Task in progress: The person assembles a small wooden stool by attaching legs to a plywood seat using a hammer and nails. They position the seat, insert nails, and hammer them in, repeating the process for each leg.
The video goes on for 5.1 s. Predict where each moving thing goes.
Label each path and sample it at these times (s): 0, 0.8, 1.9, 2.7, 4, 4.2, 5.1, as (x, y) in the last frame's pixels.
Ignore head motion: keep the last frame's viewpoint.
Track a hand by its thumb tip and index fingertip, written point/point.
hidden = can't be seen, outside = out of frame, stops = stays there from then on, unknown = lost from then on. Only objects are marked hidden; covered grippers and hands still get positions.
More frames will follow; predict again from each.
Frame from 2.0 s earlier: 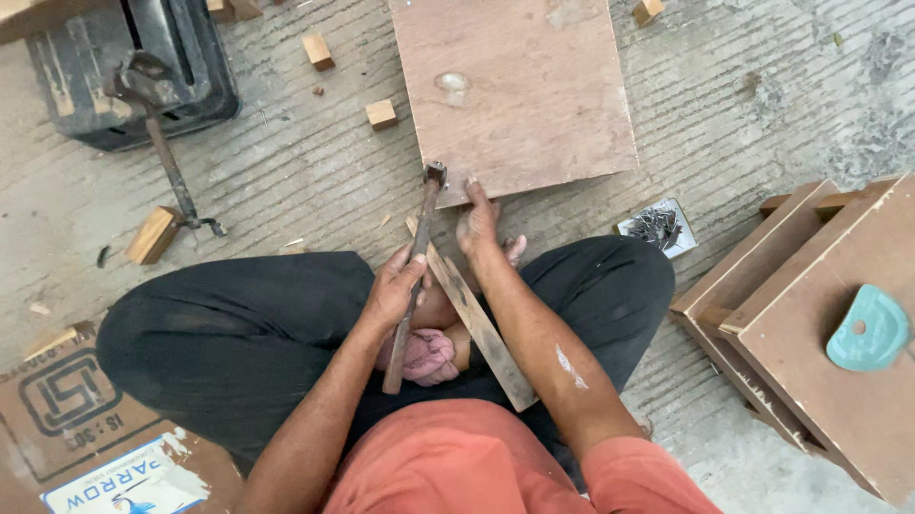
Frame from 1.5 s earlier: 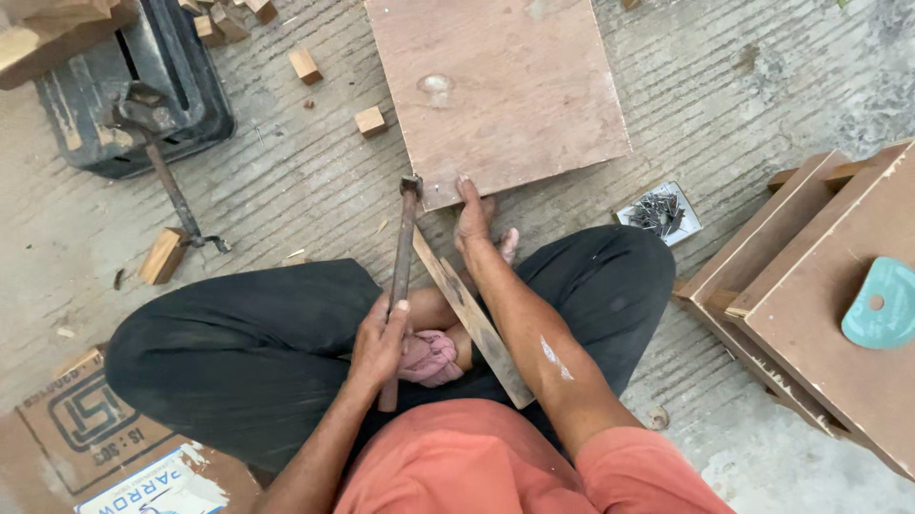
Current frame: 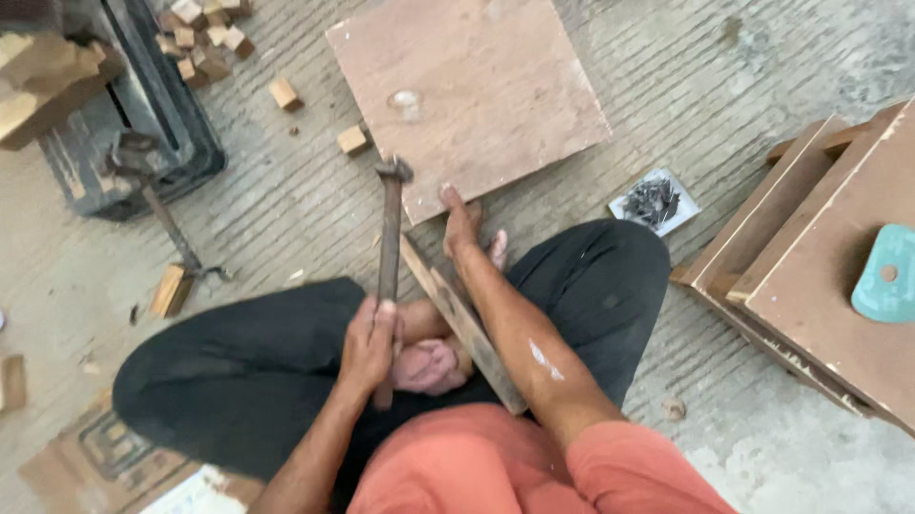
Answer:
hammer with wooden handle: (389, 264) (383, 275) (360, 264) (368, 265) stops
small plywood stool with plain top: (469, 93) (466, 99) (457, 90) (468, 80) (448, 75) (443, 83) (426, 81)
wooden leg block: (170, 290) (170, 290) (170, 290) (170, 290) (170, 290) (171, 291) (193, 184)
left hand: (386, 305)/(394, 316) (380, 313)/(377, 290) (375, 287)/(344, 255) (421, 245)/(388, 218) (168, 298)/(155, 271) (174, 304)/(157, 286) (213, 228)/(170, 188)
right hand: (446, 184)/(457, 176) (443, 185)/(453, 173) (457, 180)/(477, 166) (575, 102)/(628, 80) (490, 191)/(483, 198) (477, 196)/(471, 209) (467, 187)/(459, 191)

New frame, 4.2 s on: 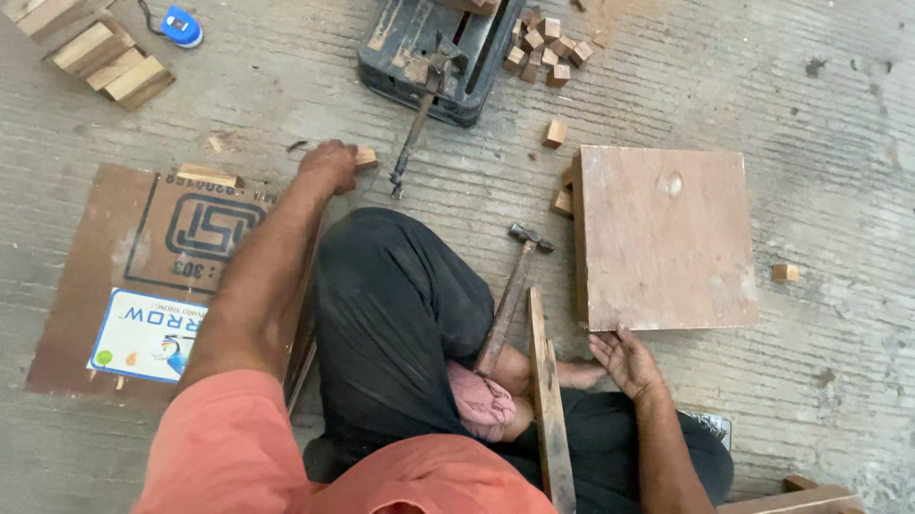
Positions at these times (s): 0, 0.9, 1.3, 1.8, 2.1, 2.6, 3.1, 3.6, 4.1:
small plywood stool with plain top: (666, 237) (671, 230) (701, 229) (678, 234) (675, 235) (668, 230) stops
wooden leg block: (352, 161) (520, 149) (555, 305) (580, 295) (580, 298) (569, 292) hidden hidden hidden
left hand: (353, 175)/(353, 151) (518, 191)/(511, 138) (551, 321)/(555, 296) (599, 311)/(598, 293) (599, 311)/(600, 288) (586, 300)/(588, 280) (586, 298)/(597, 283) (605, 286)/(595, 277) (605, 290)/(591, 272)
right hand: (619, 323)/(599, 324) (629, 314)/(614, 309) (656, 323)/(651, 298) (627, 311)/(626, 301) (626, 311)/(632, 300) (621, 308)/(623, 297) (632, 304)/(632, 293) (642, 302)/(624, 290) (633, 301)/(625, 290)

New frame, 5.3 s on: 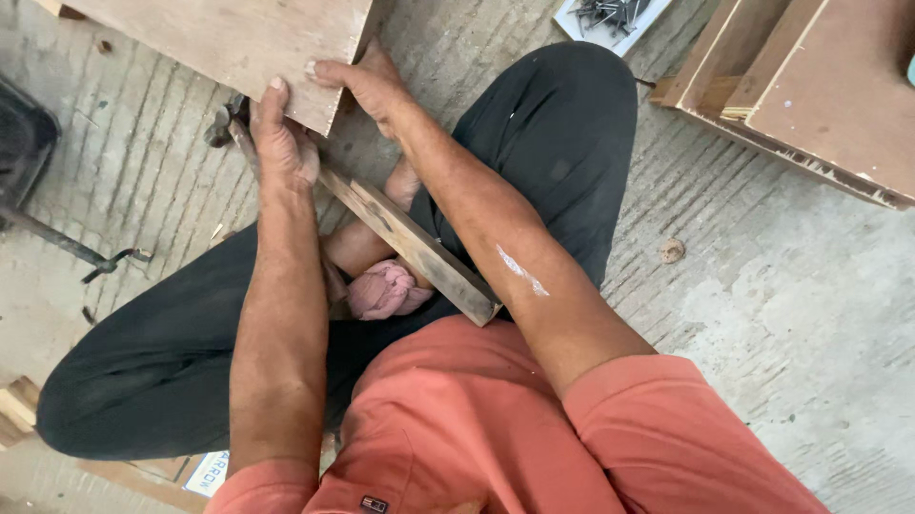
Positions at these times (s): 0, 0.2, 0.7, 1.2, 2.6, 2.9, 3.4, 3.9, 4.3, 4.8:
small plywood stool with plain top: (250, 29) (252, 34) (229, 10) outside outside outside outside outside stops
left hand: (276, 73)/(275, 49) (272, 71)/(269, 44) (258, 66)/(261, 43) (262, 81)/(253, 62) stops
right hand: (303, 61)/(326, 21) (306, 63)/(324, 27) (311, 60)/(321, 26) (322, 75)/(336, 40) (629, 14)/outside (615, 16)/outside (633, 8)/outside (612, 25)/outside (620, 17)/(631, 12) (580, 9)/outside

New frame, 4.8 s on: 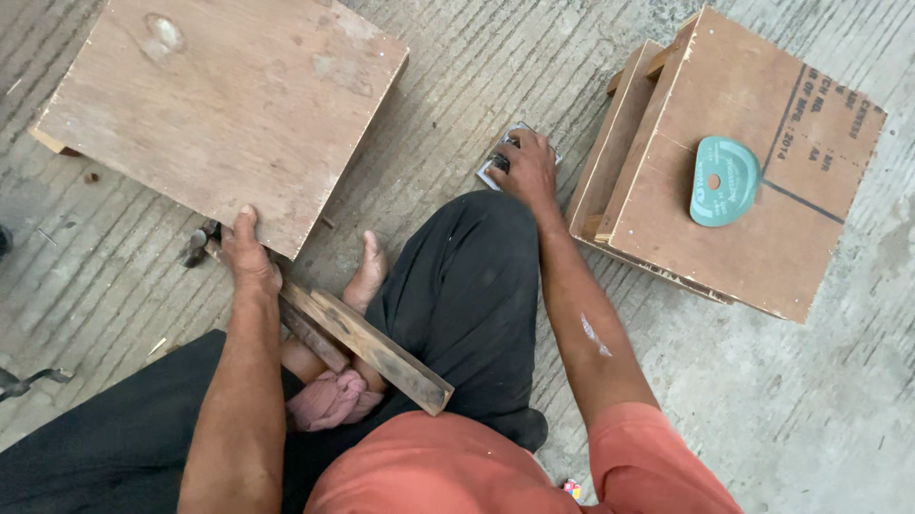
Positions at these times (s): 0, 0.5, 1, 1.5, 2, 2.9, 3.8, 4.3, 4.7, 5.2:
hammer with wooden handle: (286, 314) (286, 314) (286, 314) (286, 314) (286, 314) (286, 314) (270, 301) (237, 339) (276, 337) (269, 332)
small plywood stool with plain top: (224, 97) (222, 100) (223, 98) (220, 98) (235, 118) (224, 122) (226, 107) stops
small metal nail: hidden hidden hidden (530, 164) (530, 194) (281, 224) (289, 218) stops
left hand: (246, 209)/(238, 193) (248, 210)/(238, 191) (248, 211)/(239, 194) (247, 210)/(239, 193) (250, 209)/(236, 193) (240, 208)/(233, 195) (243, 264)/(186, 266) (242, 332)/(228, 305) (279, 355)/(260, 324) (272, 366)/(241, 324)
right hand: (494, 171)/(498, 153) (496, 167)/(494, 159) (544, 137)/(542, 133) (542, 158)/(541, 150) (539, 201)/(530, 186) (285, 224)/(281, 215) (295, 223)/(289, 211) (290, 227)/(284, 220) stops

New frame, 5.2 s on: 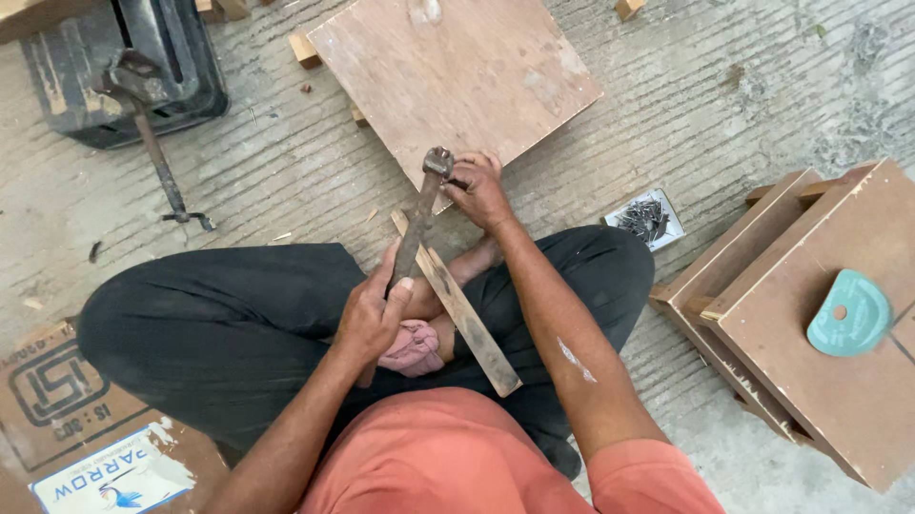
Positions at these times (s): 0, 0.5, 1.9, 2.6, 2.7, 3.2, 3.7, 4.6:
hammer with wooden handle: (406, 257) (399, 263) (392, 261) (339, 288) (400, 255) (400, 249) (398, 252) (355, 273)
left hand: (405, 282)/(394, 239) (403, 273)/(391, 242) (390, 294)/(382, 268) (373, 324)/(380, 293) (386, 290)/(387, 266) (386, 293)/(382, 263) (396, 291)/(392, 269) (380, 315)/(375, 287)
right hand: (444, 191)/(441, 177) (452, 184)/(445, 162) (454, 170)/(473, 153) stops

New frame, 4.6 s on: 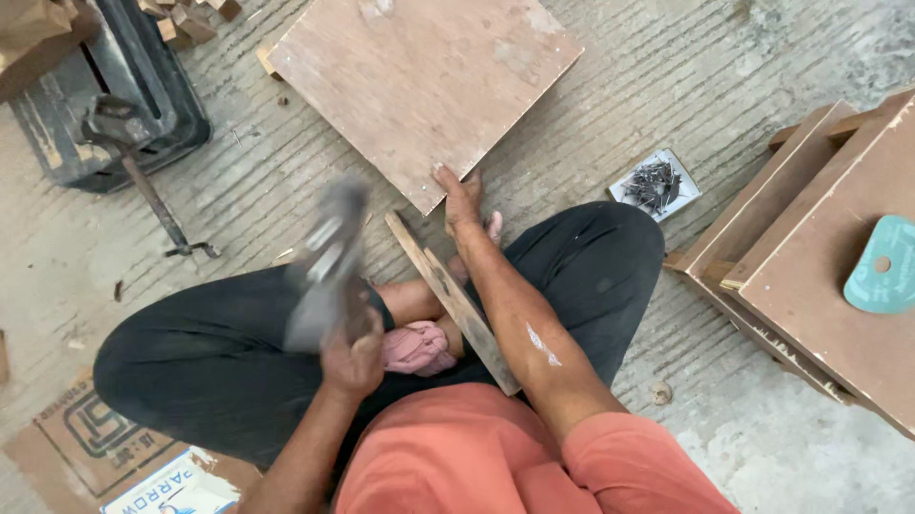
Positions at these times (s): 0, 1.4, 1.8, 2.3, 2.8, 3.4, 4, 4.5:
hammer with wooden handle: (343, 293) (373, 269) stops
small plywood stool with plain top: (426, 64) (411, 61) (405, 124) (392, 136) (431, 111) (425, 94) (389, 74) (389, 118)
wooden leg block: hidden hidden (406, 237) (365, 227) (351, 187) (321, 151) (320, 126) (318, 138)
left hand: (374, 330)/(367, 302) (374, 275)/(373, 262) (383, 275)/(377, 246) (358, 246)/(367, 216) (340, 191)/(359, 175) (302, 146)/(331, 143) (334, 137)/(329, 114) (327, 151)/(341, 126)
right hand: (438, 165)/(455, 146) (442, 163)/(452, 122) (391, 182)/(397, 135) (361, 177)/(369, 142) (368, 126)/(385, 107) (336, 83)/(349, 75) (447, 193)/(449, 173) (461, 280)/(460, 245)

